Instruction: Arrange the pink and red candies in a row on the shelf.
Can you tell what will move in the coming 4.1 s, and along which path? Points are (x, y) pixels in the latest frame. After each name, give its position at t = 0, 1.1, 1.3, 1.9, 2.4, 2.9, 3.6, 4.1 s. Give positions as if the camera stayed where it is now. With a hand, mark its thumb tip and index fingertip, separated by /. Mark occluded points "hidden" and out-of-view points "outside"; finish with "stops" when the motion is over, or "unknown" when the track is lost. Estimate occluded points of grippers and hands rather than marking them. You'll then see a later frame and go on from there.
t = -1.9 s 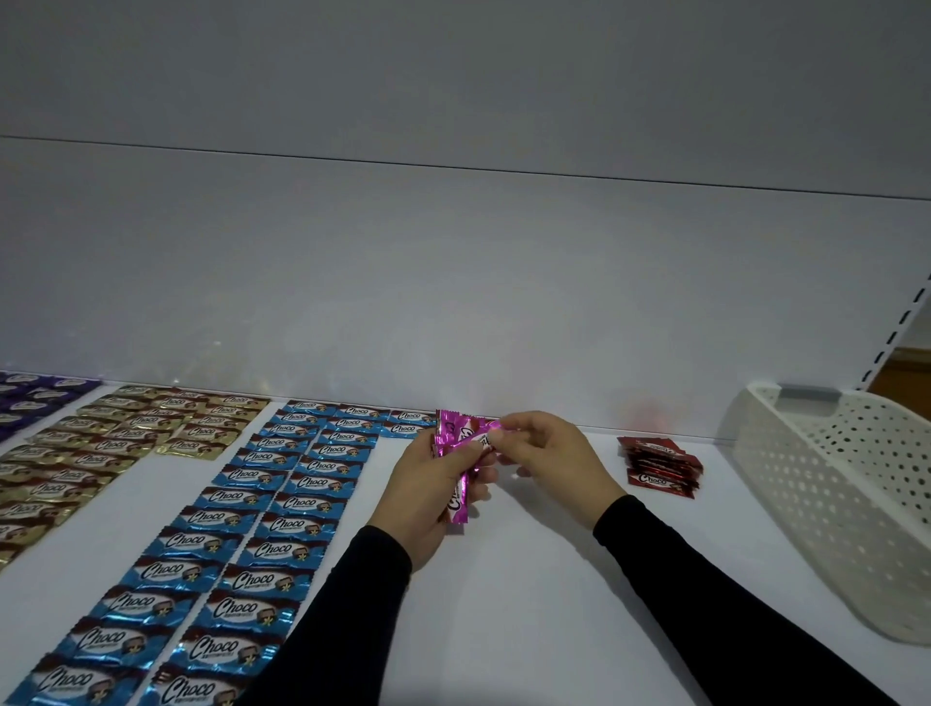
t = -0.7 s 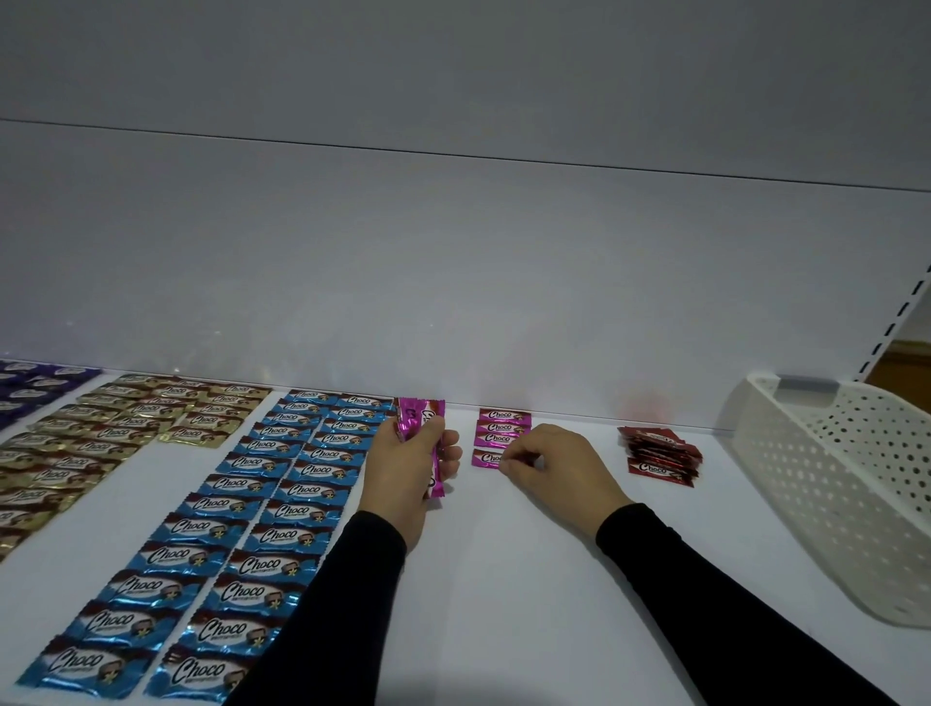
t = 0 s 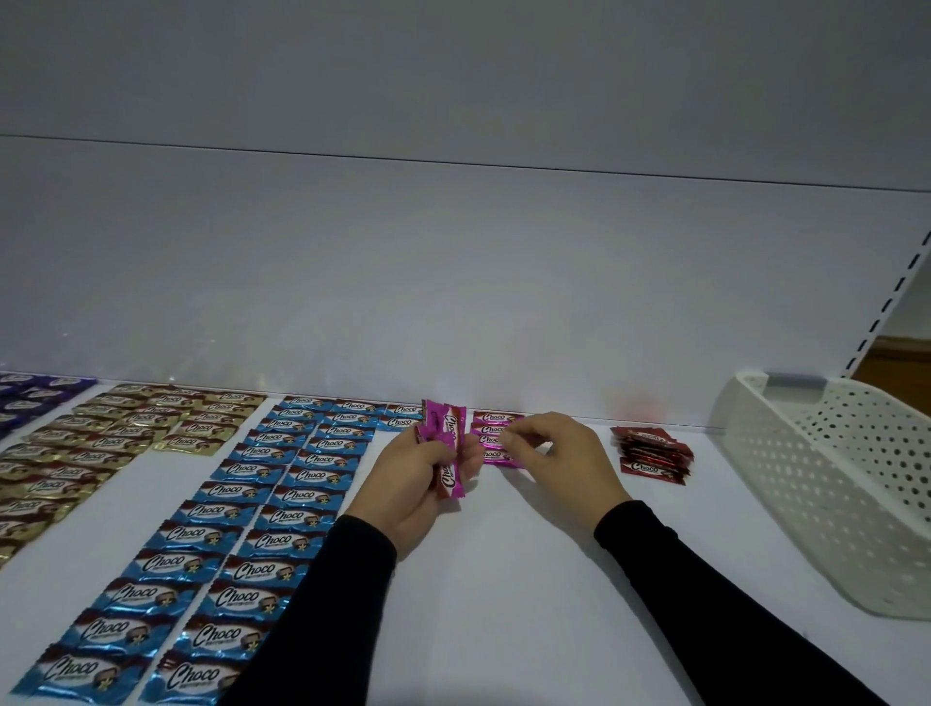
bunch of pink candies: (441, 444) (402, 427) (403, 425) (418, 427) (446, 456) (449, 454) (432, 435) (401, 425)
pink Choco candy: (452, 444) (490, 493) (489, 492) (488, 475) hidden hidden hidden (486, 494)
pink Choco candy: hidden hidden hidden hidden (475, 459) (487, 454) (491, 483) (490, 507)
left hand: (455, 457)/(462, 427) (414, 418)/(419, 413) (416, 415)/(419, 410) (433, 419)/(432, 415) (480, 435)/(485, 444) (474, 447)/(487, 449) (451, 431)/(453, 440) (413, 416)/(420, 425)
right hand: (504, 437)/(503, 436) (499, 476)/(490, 470) (500, 476)/(502, 475) (495, 470)/(493, 474) (481, 462)/(481, 460) (499, 449)/(499, 451) (500, 497)/(504, 482) (502, 508)/(499, 511)

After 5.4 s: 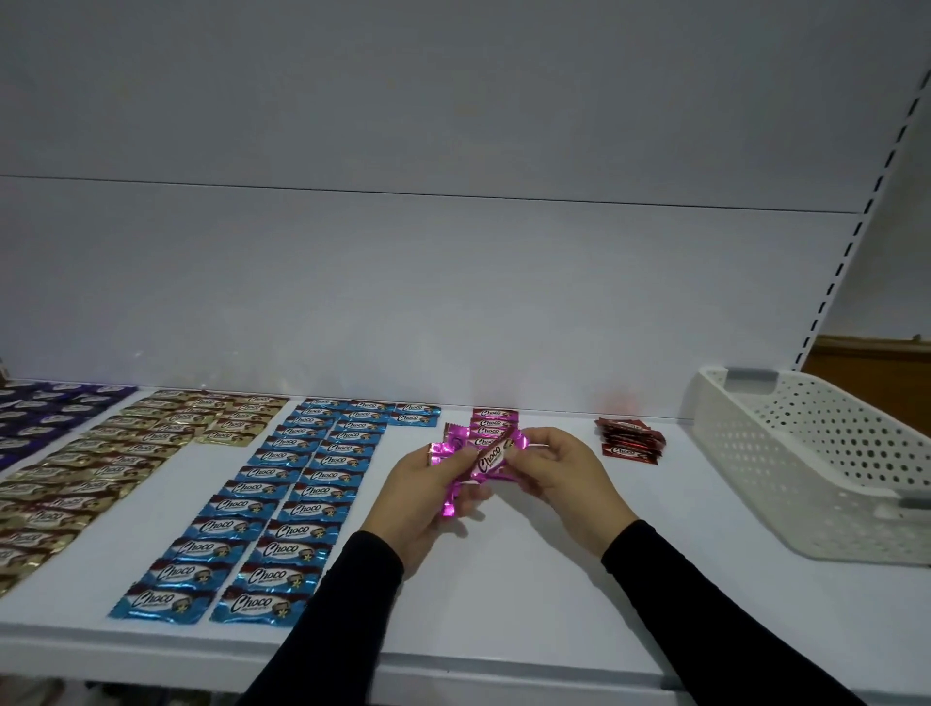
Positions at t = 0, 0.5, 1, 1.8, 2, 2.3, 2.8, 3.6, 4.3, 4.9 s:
bunch of pink candies: (449, 463) (397, 452) (401, 454) (436, 465) (444, 490) (435, 483) hidden hidden hidden hidden
pink Choco candy: (493, 456) (490, 496) (485, 491) stops
pink Choco candy: hidden hidden hidden (450, 453) (473, 481) (484, 485) (484, 493) (487, 485) (485, 520) (483, 504)
left hand: (477, 450)/(485, 457) (421, 449)/(428, 455) (422, 451)/(429, 456) (459, 473)/(462, 470) (481, 499)/(472, 492) (466, 477)/(470, 481) (462, 510)/(460, 481) (463, 488)/(464, 482) (418, 469)/(429, 472) (426, 476)/(434, 458)
right hand: (504, 453)/(507, 442) (508, 490)/(508, 487) (495, 487)/(493, 493) (490, 457)/(489, 461) (486, 461)/(483, 443) (504, 470)/(499, 457) (498, 503)/(497, 473) (487, 493)/(490, 473) (494, 514)/(496, 502) (496, 502)/(493, 508)

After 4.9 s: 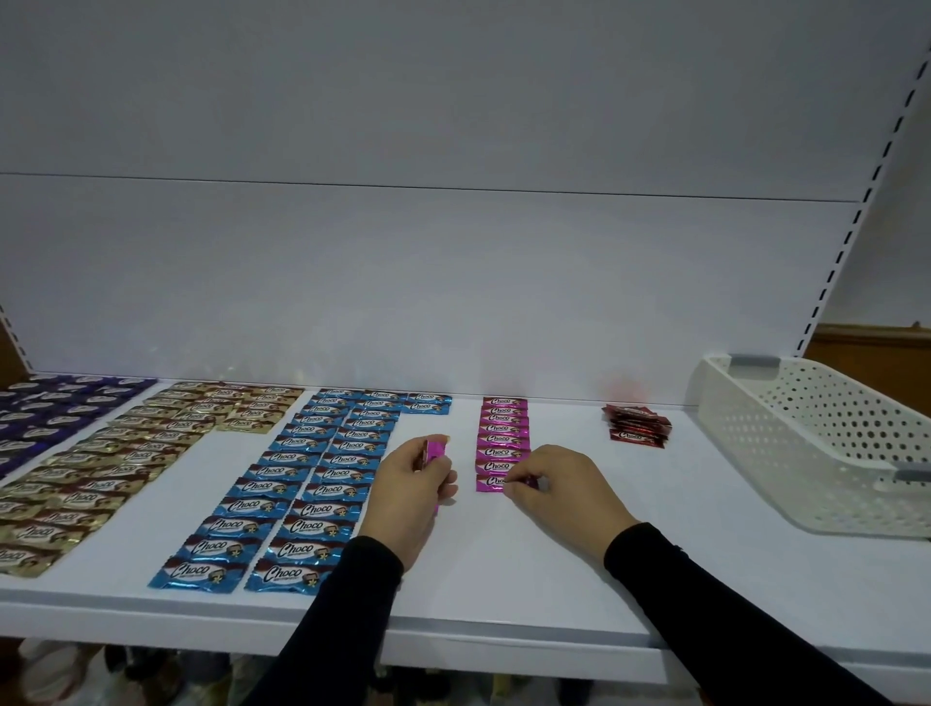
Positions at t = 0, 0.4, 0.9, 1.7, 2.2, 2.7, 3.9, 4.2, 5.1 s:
pink Choco candy: (435, 457) (439, 474) (472, 479) (500, 506) (495, 498) (495, 495) hidden hidden (497, 519)
bunch of red candies: (637, 424) (637, 424) (637, 424) (637, 424) (637, 424) (637, 424) (642, 420) (620, 431) (572, 421)
left hand: (442, 457)/(449, 440) (442, 442)/(456, 439) (476, 451)/(487, 458) (495, 531)/(446, 473) (494, 533)/(442, 469) (494, 531)/(445, 468) (656, 441)/(647, 422) (629, 451)/(622, 435) (592, 420)/(595, 418)
right hand: (510, 480)/(507, 487) (502, 470)/(500, 468) (512, 481)/(503, 468) (513, 510)/(511, 508) (508, 498)/(505, 505) (507, 493)/(505, 493) (667, 446)/(648, 422) (641, 449)/(624, 425) (611, 421)/(606, 422)

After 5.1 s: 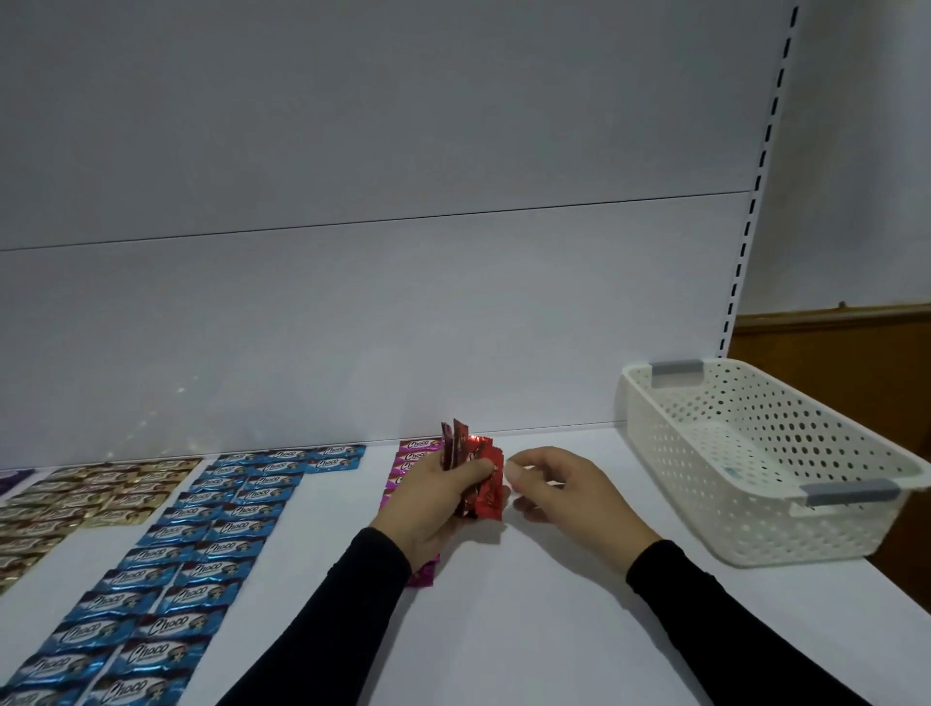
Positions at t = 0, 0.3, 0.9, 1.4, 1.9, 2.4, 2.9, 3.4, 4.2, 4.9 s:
bunch of red candies: (471, 469) (452, 462) (373, 434) (380, 438) (380, 438) (377, 442) (380, 444) (396, 447) stops
red Choco candy: hidden (482, 471) (500, 473) (494, 475) (507, 469) (487, 444) (482, 440) (475, 437) stops
red Choco candy: hidden hidden hidden hidden hidden hidden hidden (441, 455) (492, 463) (485, 453)
left hand: (492, 465)/(498, 461) (477, 453)/(484, 450) (394, 422)/(398, 424) (401, 425)/(402, 428) (403, 424)/(404, 428) (397, 431)/(395, 434) (406, 436)/(406, 437) (432, 458)/(434, 446) (415, 449)/(413, 440) (418, 450)/(415, 442)
right hand: (505, 468)/(505, 467) (480, 475)/(483, 471) (528, 461)/(516, 460) (492, 462)/(511, 487) (522, 466)/(516, 474) (505, 443)/(515, 454) (492, 440)/(490, 438) (443, 449)/(449, 433) (507, 453)/(508, 446) (492, 453)/(492, 451)

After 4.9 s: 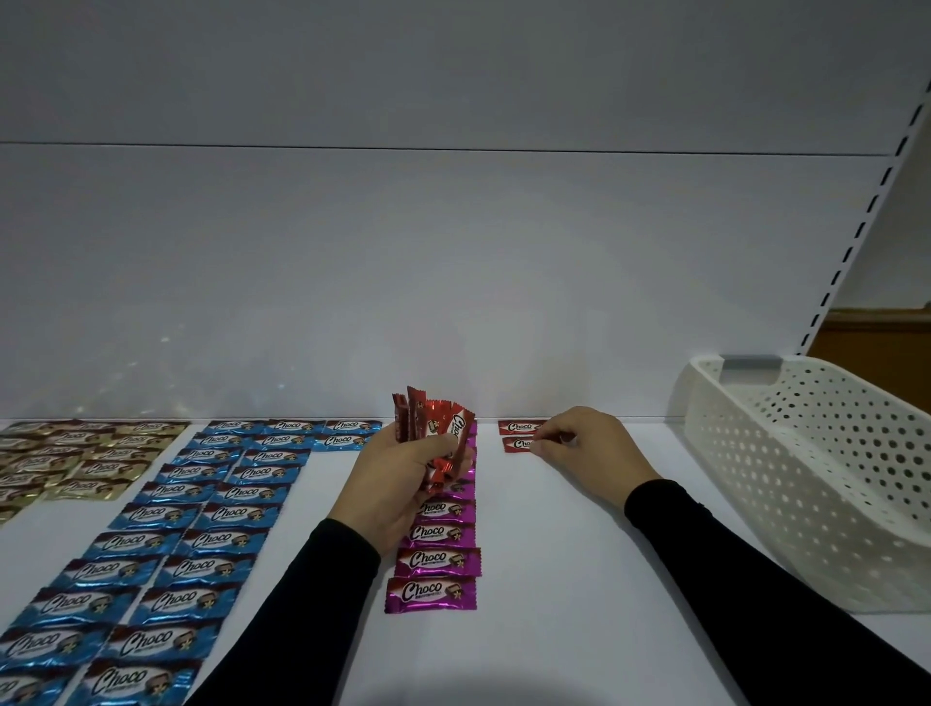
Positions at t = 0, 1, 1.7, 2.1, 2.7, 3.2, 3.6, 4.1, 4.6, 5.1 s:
bunch of red candies: (433, 432) (449, 444) (430, 439) (434, 442) (445, 445) (455, 452) (431, 441) (434, 442) (439, 445) (456, 451)
red Choco candy: hidden (495, 433) (527, 476) (524, 463) stops
red Choco candy: hidden hidden hidden hidden hidden (487, 460) (537, 474) (535, 488) (524, 477) (526, 477)
left hand: (456, 439)/(452, 429) (484, 448)/(479, 437) (449, 449)/(449, 439) (455, 450)/(452, 440) (469, 455)/(466, 445) (497, 455)/(494, 452) (450, 432)/(452, 439) (452, 433)/(450, 437) (456, 436)/(454, 443) (481, 466)/(486, 456)
right hand: (533, 445)/(532, 443) (497, 439)/(503, 417) (538, 464)/(538, 458) (536, 461)/(533, 462) (535, 455)/(532, 453) (499, 444)/(504, 436) (553, 456)/(557, 440) (552, 486)/(549, 487) (538, 476)/(536, 477) (533, 441)/(533, 443)

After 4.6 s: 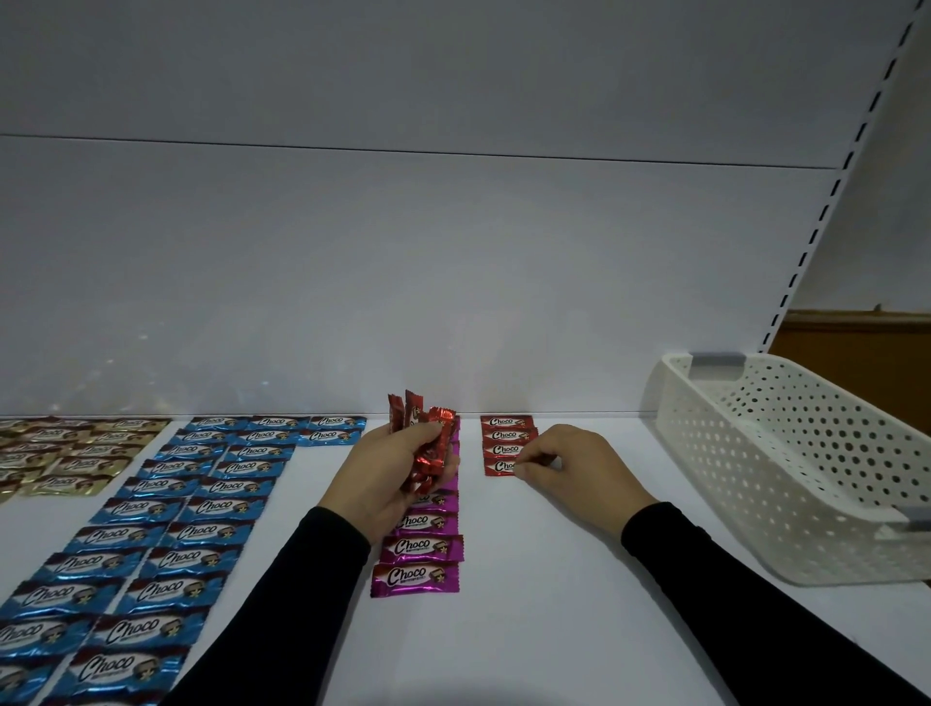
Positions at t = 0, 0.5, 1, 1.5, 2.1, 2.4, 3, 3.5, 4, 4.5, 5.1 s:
bunch of red candies: (423, 437) (439, 442) (439, 443) (426, 435) (409, 443) (415, 443) (436, 445) (448, 468) (402, 490) (397, 513) (419, 518)
red Choco candy: hidden (476, 440) (490, 457) (486, 451) (517, 495) (513, 495) (506, 484) (512, 491) (518, 498) stops
red Choco candy: hidden hidden hidden hidden hidden hidden (460, 440) (515, 492) (540, 534) (518, 517) (509, 507)
left hand: (440, 428)/(438, 435) (464, 457)/(469, 446) (475, 455)/(476, 441) (462, 453)/(458, 437) (433, 438)/(433, 438) (434, 444)/(431, 438) (464, 457)/(461, 448) (490, 459)/(492, 470) (427, 475)/(433, 481) (421, 496)/(427, 505) (429, 538)/(446, 521)
right hand: (519, 466)/(516, 468) (514, 432)/(513, 434) (498, 443)/(494, 432) (503, 463)/(504, 444) (529, 500)/(531, 491) (524, 496)/(522, 495) (515, 473)/(511, 474) (542, 476)/(534, 461) (568, 509)/(563, 506) (529, 513)/(530, 522) (523, 493)/(523, 501)

